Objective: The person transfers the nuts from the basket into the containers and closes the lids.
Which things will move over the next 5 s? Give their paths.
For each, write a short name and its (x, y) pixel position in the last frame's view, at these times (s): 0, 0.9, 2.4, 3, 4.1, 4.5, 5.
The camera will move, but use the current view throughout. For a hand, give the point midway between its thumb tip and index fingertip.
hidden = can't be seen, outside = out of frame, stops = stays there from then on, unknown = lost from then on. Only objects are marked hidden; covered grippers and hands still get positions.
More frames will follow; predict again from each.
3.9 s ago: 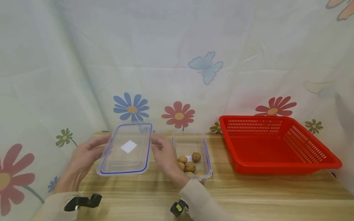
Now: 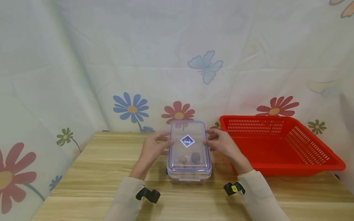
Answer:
clear plastic lid with blue seal: (189, 145) (189, 149) (184, 153) stops
left hand: (169, 136) (170, 140) (166, 144) stops
right hand: (201, 136) (200, 140) (196, 144) stops

